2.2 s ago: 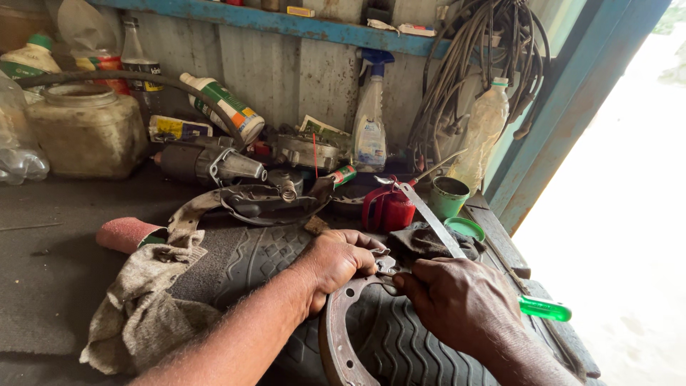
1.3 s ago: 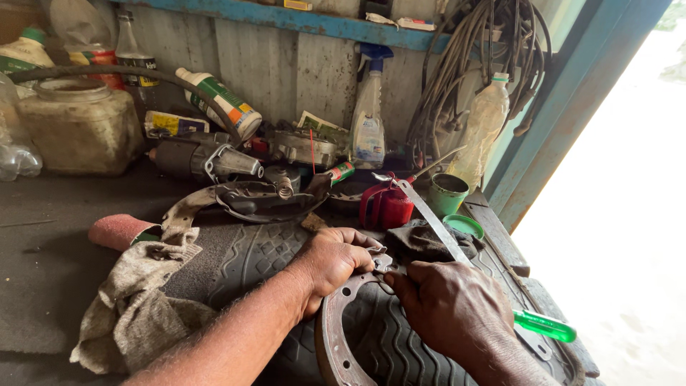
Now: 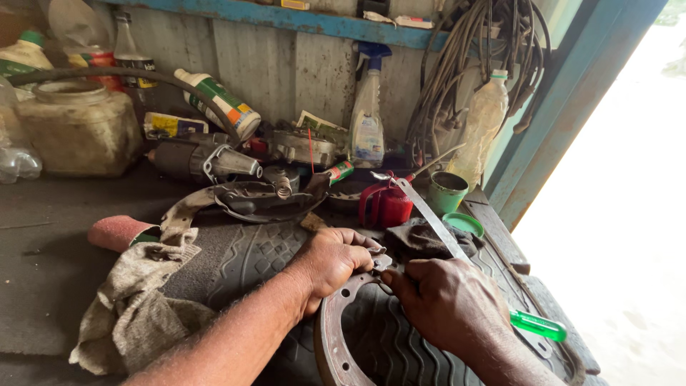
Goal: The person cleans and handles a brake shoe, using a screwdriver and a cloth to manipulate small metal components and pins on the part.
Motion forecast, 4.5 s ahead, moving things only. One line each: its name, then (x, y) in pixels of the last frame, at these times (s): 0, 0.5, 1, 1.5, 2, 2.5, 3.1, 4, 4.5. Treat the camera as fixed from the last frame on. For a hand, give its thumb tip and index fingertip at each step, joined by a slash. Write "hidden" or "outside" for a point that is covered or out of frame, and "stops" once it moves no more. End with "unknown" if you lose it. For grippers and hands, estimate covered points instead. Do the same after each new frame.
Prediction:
curved metal brake shoe with lever: (331, 316) (329, 317) (330, 317) (332, 317) (339, 316) (338, 318) (335, 310) (327, 304) (328, 301)
green-handled screwdriver: (518, 318) (518, 327) (520, 328) (518, 329) (514, 330) (522, 335) (541, 336) (511, 342) (379, 312)
right hand: (387, 274)/(409, 288) (384, 277)/(413, 295) (385, 276)/(426, 303) (381, 276)/(422, 302) (382, 273)/(421, 300) (381, 275)/(424, 303) (395, 302)/(430, 318) (377, 333)/(387, 289) (396, 331)/(391, 309)

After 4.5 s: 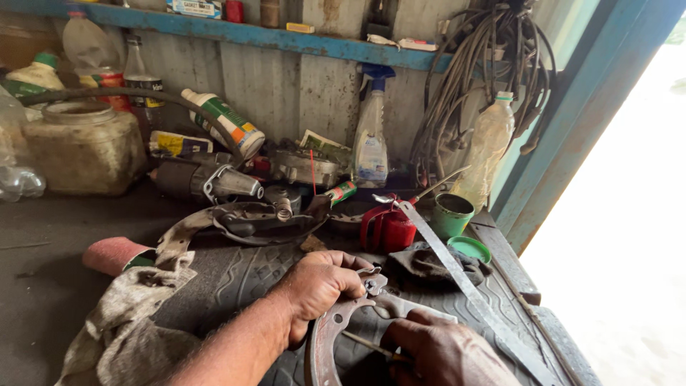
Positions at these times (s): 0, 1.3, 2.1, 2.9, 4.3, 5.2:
curved metal brake shoe with lever: (324, 335) (324, 344) (325, 347) (324, 348) (324, 350) (318, 342)
green-handled screwdriver: (377, 347) (542, 355) (526, 271) (531, 317) outside (513, 371)
left hand: (359, 291)/(372, 274) (364, 297)/(376, 282) (366, 303)/(376, 284) (364, 302)/(377, 287) (366, 306)/(377, 289) (359, 270)/(379, 273)
right hand: (395, 370)/(390, 345) (422, 314)/(408, 300) (430, 292)/(417, 306) (428, 331)/(412, 323) (410, 330)/(404, 317) (397, 327)/(391, 294)

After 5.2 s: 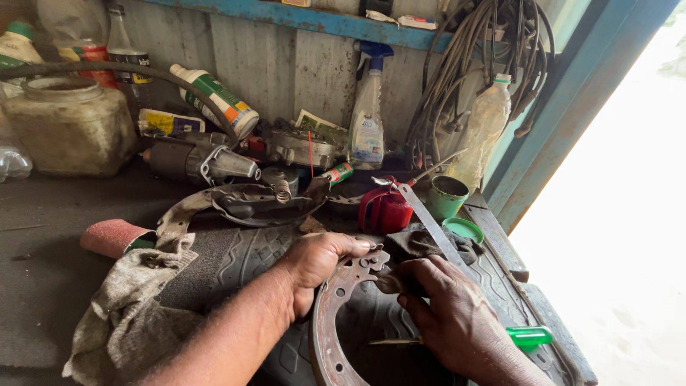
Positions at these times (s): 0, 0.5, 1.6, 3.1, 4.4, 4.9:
left hand: (363, 246)/(383, 249) (364, 249)/(373, 252) (370, 251)/(362, 249) (372, 251)/(370, 253) stops
right hand: (402, 300)/(396, 269) (397, 302)/(399, 271) (403, 287)/(398, 259) (396, 265)/(391, 260) (388, 271)/(389, 259) (409, 280)/(416, 271)

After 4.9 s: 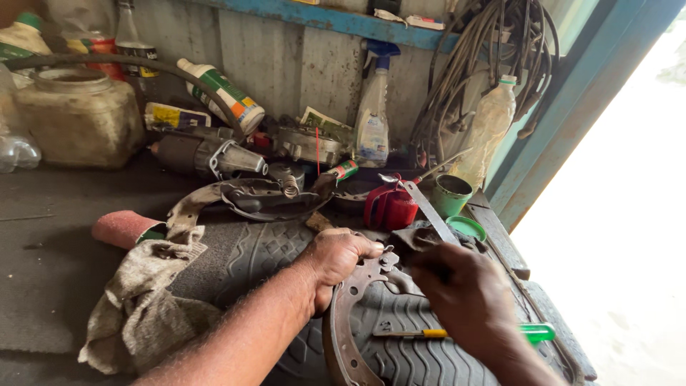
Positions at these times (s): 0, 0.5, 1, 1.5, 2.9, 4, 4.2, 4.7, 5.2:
small metal retaining clip: (385, 325) (385, 325) (396, 295) (407, 266) (387, 258) hidden hidden hidden hidden
right hand: (412, 273)/(419, 265) (425, 328)/(426, 325) (390, 327)/(387, 292) (413, 268)/(409, 265) (396, 261)/(391, 255) (380, 275)/(385, 253) (377, 271)/(385, 251) (385, 271)/(385, 257) (418, 345)/(410, 325)

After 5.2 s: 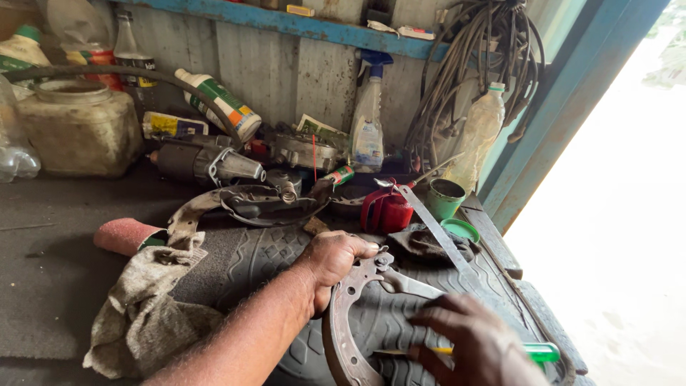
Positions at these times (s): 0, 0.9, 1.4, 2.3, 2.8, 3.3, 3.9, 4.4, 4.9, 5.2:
curved metal brake shoe with lever: (339, 312) (344, 311) (345, 312) (349, 314) (352, 318) (353, 318) (358, 316) (361, 323) (364, 321) (362, 312)
green-handled screwdriver: (528, 352) (521, 380) (405, 269) hidden hidden outside (500, 384) (507, 379) (503, 366) (499, 368)
right hand: (417, 345)/(408, 326) (423, 295)/(405, 259) (418, 281)/(410, 259) (404, 297)/(391, 262) (388, 295)/(389, 272) (378, 289)/(392, 265) (376, 287)/(392, 266) (379, 283)/(390, 270) (386, 286)/(390, 256) (379, 287)/(392, 251)

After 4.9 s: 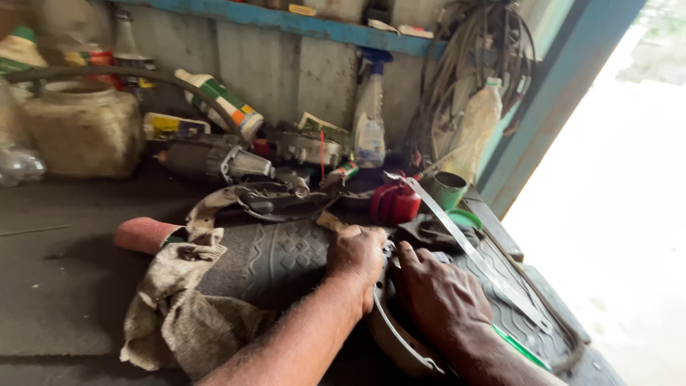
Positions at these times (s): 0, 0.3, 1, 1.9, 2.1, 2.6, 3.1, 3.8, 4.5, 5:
curved metal brake shoe with lever: (379, 309) (378, 300) (378, 301) (382, 308) (374, 308) (353, 293) (354, 281) (362, 288) (365, 296) (366, 295)
green-handled screwdriver: (512, 343) (510, 345) (517, 345) (519, 348) (518, 353) (546, 325) (396, 294) (524, 317) (510, 283) (509, 295)
left hand: (384, 232)/(385, 237) (385, 232)/(387, 237) (386, 238)/(388, 240) (387, 238)/(389, 242) (388, 243)/(384, 254) (381, 228)/(386, 235) (374, 213)/(378, 219) (372, 235)/(380, 240) stops
right hand: (400, 275)/(402, 247) (395, 275)/(404, 242) (396, 279)/(409, 235) (402, 278)/(404, 250) (402, 285)/(410, 249) (433, 281)/(427, 242) (397, 311)/(391, 282) (423, 263)/(415, 246) (424, 268)/(409, 261) (403, 252)/(406, 246)

